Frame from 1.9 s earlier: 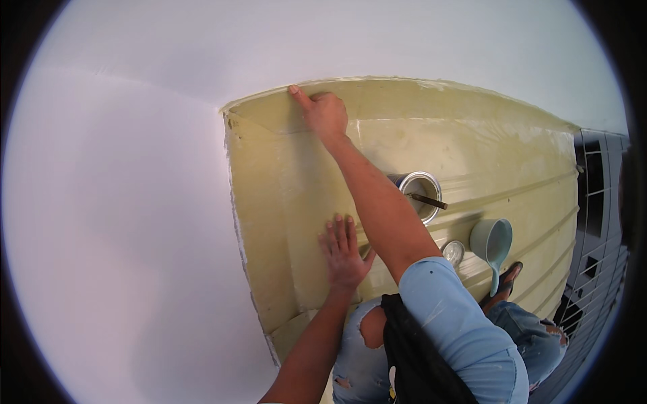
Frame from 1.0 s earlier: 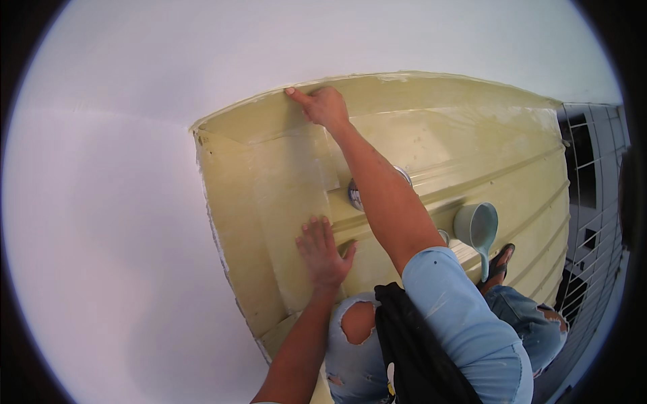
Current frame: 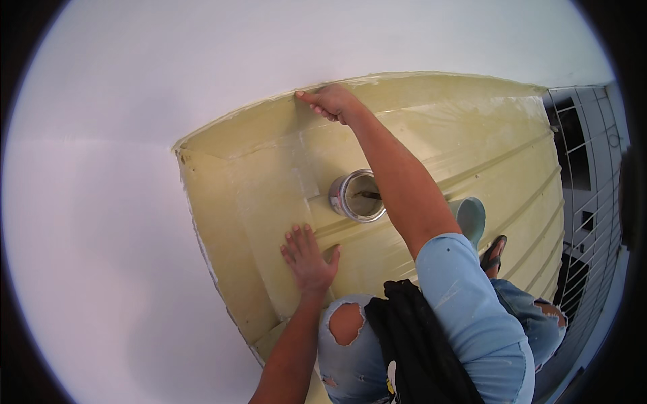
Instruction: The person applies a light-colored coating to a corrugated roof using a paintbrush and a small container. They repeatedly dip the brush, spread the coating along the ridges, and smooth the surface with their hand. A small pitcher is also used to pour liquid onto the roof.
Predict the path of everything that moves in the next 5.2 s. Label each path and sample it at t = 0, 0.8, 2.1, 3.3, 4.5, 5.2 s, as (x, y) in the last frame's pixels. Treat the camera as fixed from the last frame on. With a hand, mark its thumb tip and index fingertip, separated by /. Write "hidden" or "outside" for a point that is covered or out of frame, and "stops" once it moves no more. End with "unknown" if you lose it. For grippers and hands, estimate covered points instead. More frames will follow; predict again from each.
right hand: (292, 94)/(317, 109) (318, 116)/(325, 102) (313, 94)/(270, 95) (339, 95)/(295, 87) (383, 93)/(346, 81) (384, 98)/(346, 86)

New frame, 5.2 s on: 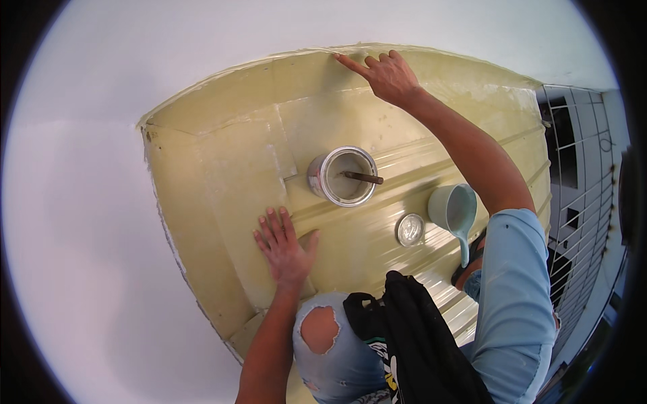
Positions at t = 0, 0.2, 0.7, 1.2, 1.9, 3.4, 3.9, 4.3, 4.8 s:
right hand: (373, 69)/(331, 53) (359, 62)/(316, 48) (375, 64)/(336, 47) (387, 71)/(358, 44) (333, 68)/(367, 46) (434, 187)/(430, 188) stops

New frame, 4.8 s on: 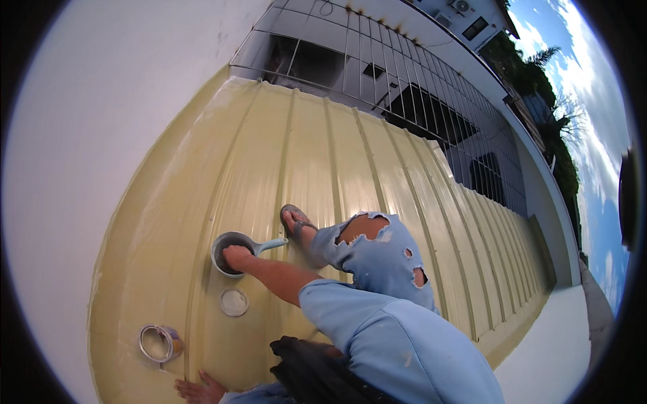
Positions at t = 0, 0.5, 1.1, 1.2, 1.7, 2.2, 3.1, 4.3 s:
light blue plastic water dipper: (235, 254) (235, 254) (235, 254) (235, 254) (235, 254) (235, 254) (236, 255) (228, 271)
right hand: (230, 257)/(229, 259) (227, 261)/(227, 261) (222, 260)/(222, 261) (222, 260)/(222, 260) (223, 258)/(223, 259) (234, 257)/(233, 261) (237, 230)/(246, 226) (114, 393)/(125, 377)

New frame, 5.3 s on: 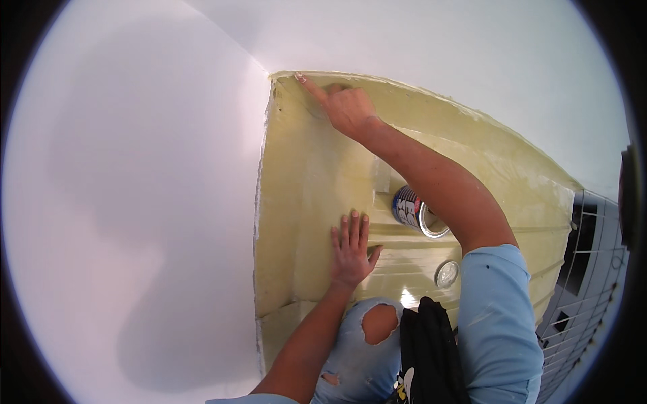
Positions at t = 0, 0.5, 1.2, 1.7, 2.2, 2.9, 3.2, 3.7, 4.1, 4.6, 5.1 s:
right hand: (336, 104)/(303, 75) (354, 106)/(329, 74) (383, 111)/(353, 81) (379, 110)/(344, 81) (412, 108)/(379, 81) (434, 115)/(409, 89) (441, 124)/(418, 97) (446, 132)/(426, 104) (440, 123)/(419, 93) (452, 135)/(441, 109) (431, 112)/(416, 94)

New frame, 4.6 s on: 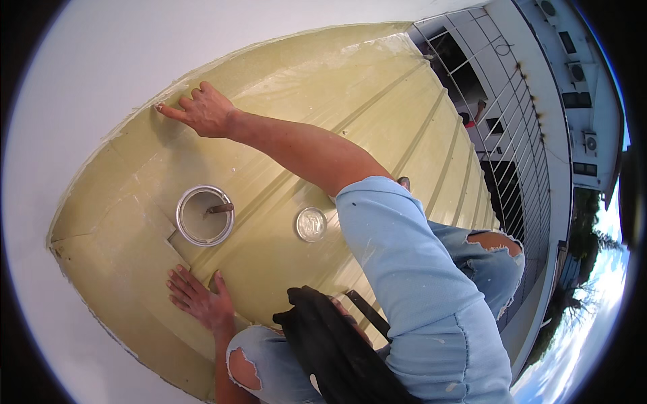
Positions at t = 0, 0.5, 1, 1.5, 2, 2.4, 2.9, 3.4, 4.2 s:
right hand: (189, 117)/(157, 112) (156, 122)/(134, 125) (165, 123)/(138, 129) (174, 124)/(147, 124) (174, 134)/(144, 135) (180, 126)/(143, 127) (181, 112)/(140, 112) (212, 100)/(174, 92) (144, 129)/(108, 142)

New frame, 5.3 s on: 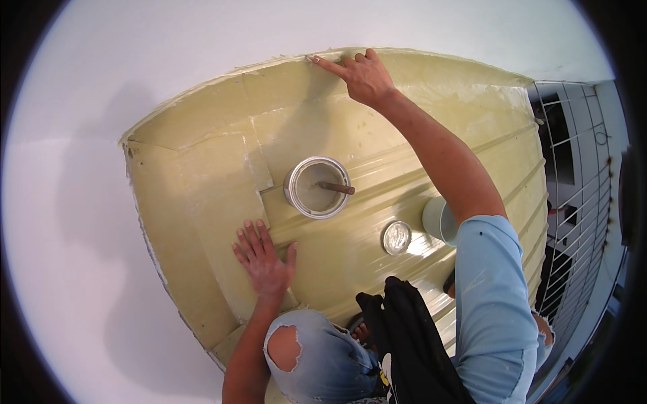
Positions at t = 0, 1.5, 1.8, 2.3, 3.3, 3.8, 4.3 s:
right hand: (353, 73)/(312, 57) (360, 94)/(334, 60) (339, 93)/(354, 54) (305, 90)/(332, 55) (280, 93)/(311, 58) (280, 91)/(316, 71) (274, 79)/(312, 59)

